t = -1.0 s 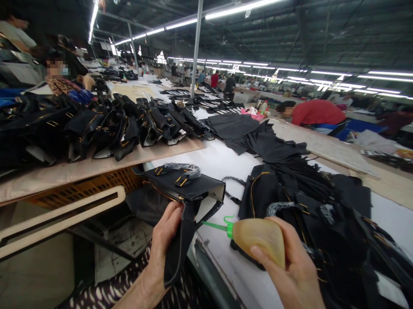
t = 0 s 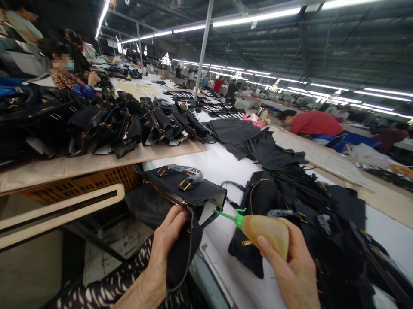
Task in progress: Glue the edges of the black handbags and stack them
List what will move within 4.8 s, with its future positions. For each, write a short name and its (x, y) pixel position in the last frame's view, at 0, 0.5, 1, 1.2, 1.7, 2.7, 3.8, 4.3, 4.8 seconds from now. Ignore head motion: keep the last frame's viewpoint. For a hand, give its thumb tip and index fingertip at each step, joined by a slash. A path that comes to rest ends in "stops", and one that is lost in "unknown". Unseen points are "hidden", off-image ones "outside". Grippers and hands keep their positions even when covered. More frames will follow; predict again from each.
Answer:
black handbag with gold zipper: (179, 206) (179, 206) (179, 205) (178, 203) (178, 204) (179, 206) (175, 191) (180, 206) (178, 203)
glue squeeze bottle with green nozzle: (263, 234) (258, 247) (260, 251) (256, 248) (266, 242) (255, 251) hidden (288, 188) (219, 156)
left hand: (187, 221)/(192, 223) (189, 222)/(195, 224) (190, 221)/(194, 219) (190, 221)/(191, 221) (192, 221)/(193, 224) (187, 222)/(195, 223) (188, 216)/(195, 217) (162, 249)/(168, 250) unknown
right hand: (263, 231)/(274, 220) (257, 244)/(267, 231) (259, 251)/(271, 235) (253, 251)/(267, 232) (262, 244)/(277, 228) (254, 252)/(265, 234) unknown

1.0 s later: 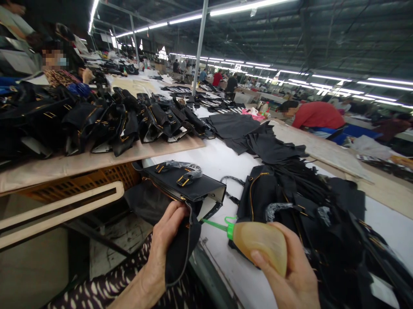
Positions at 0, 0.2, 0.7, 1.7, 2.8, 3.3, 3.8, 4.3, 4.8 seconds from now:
black handbag with gold zipper: (177, 201) (176, 199) (176, 200) (177, 202) (172, 187) (178, 202) (177, 199) (173, 205) (172, 204)
glue squeeze bottle with green nozzle: (259, 244) (255, 241) (265, 235) (254, 244) hidden (288, 182) (217, 151) (227, 152) (236, 161)
left hand: (188, 217)/(193, 214) (189, 216)/(190, 217) (191, 217)/(192, 219) (186, 218)/(194, 219) (186, 212)/(193, 212) (161, 244)/(166, 246) unknown
right hand: (258, 245)/(270, 228) (252, 244)/(266, 226) (261, 237)/(276, 221) (253, 245)/(264, 228) unknown

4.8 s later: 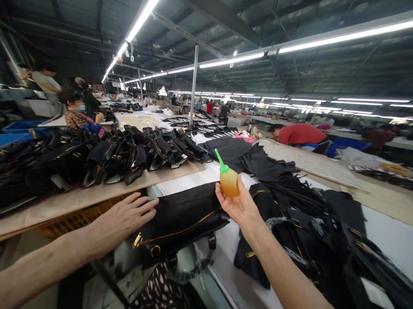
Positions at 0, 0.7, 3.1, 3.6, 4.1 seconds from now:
black handbag with gold zipper: (181, 221) (184, 236) (153, 237) (155, 241) hidden
left hand: (139, 216)/(159, 215) (203, 205)/(201, 206) (154, 208)/(159, 205) (156, 211)/(159, 208) unknown

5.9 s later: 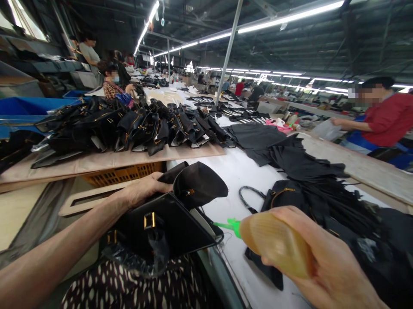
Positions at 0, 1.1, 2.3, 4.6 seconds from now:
black handbag with gold zipper: (166, 220) (199, 197) (191, 206) (184, 260)
glue squeeze bottle with green nozzle: (274, 243) (296, 231) (287, 237) (286, 255)
left hand: (175, 194)/(176, 192) (212, 178)/(214, 183) (211, 193)/(212, 200) (162, 262)/(160, 267)
right hand: (269, 254)/(267, 217) (288, 237)/(295, 214) (276, 237)/(283, 216) (276, 252)/(280, 237)

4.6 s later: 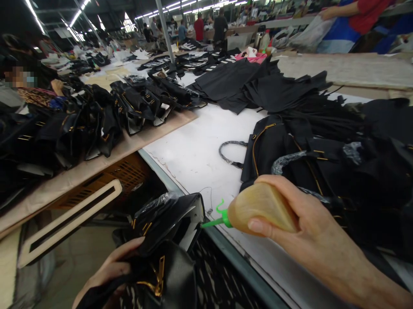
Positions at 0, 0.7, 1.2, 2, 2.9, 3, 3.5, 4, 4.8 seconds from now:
black handbag with gold zipper: (161, 253) (158, 250) (152, 256) (148, 253) (142, 248) (143, 248) (145, 248) (146, 250) (156, 251)
glue squeeze bottle with green nozzle: (259, 210) (244, 201) (240, 203) (224, 213) (205, 217) (202, 217) (204, 219) (226, 200) (233, 189)
left hand: (123, 277)/(135, 274) (122, 268)/(131, 270) (119, 258)/(123, 261) (116, 254)/(120, 251) (112, 250)/(122, 229) (111, 251)/(122, 229) (111, 250)/(122, 228) (110, 252)/(124, 229) (114, 268)/(125, 267)
right hand: (247, 212)/(252, 191) (234, 203)/(238, 186) (227, 203)/(232, 185) (212, 215)/(214, 192) (192, 219)/(198, 202) (190, 220)/(197, 206) (190, 224)/(195, 198) (212, 205)/(218, 180) (219, 195)/(229, 165)

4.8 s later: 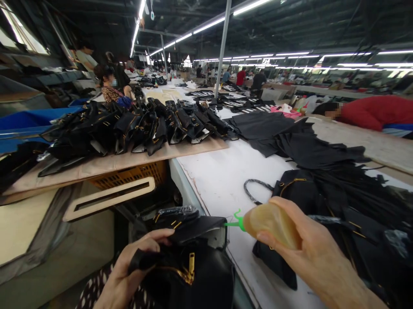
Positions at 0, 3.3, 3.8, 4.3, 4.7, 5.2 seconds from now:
black handbag with gold zipper: (187, 256) outside outside outside outside outside
glue squeeze bottle with green nozzle: (271, 226) hidden hidden (114, 217) (100, 212) (88, 215)
left hand: (156, 254)/(159, 259) outside outside outside outside outside

